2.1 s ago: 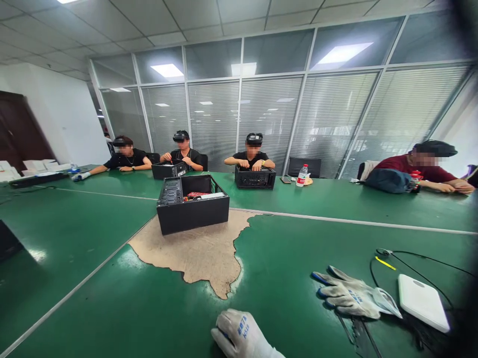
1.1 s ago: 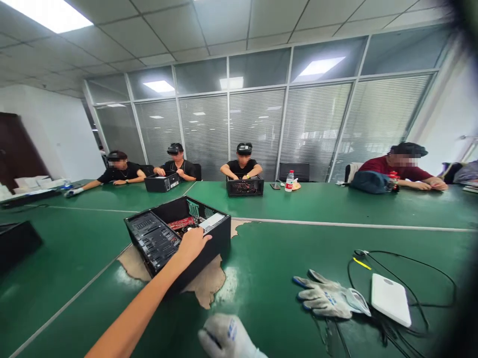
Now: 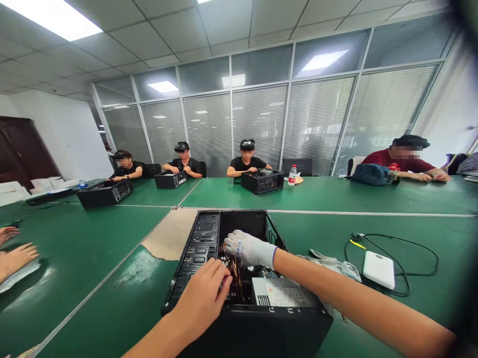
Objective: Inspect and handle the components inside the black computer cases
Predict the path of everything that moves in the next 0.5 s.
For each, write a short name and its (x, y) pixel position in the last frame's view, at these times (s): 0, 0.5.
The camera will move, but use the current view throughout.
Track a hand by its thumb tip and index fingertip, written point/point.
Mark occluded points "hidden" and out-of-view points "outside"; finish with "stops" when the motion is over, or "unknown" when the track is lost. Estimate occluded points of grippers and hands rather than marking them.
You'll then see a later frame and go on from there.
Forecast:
left hand: (227, 277)/(230, 284) (224, 268)/(228, 271)
right hand: (236, 265)/(229, 252) (231, 254)/(229, 254)

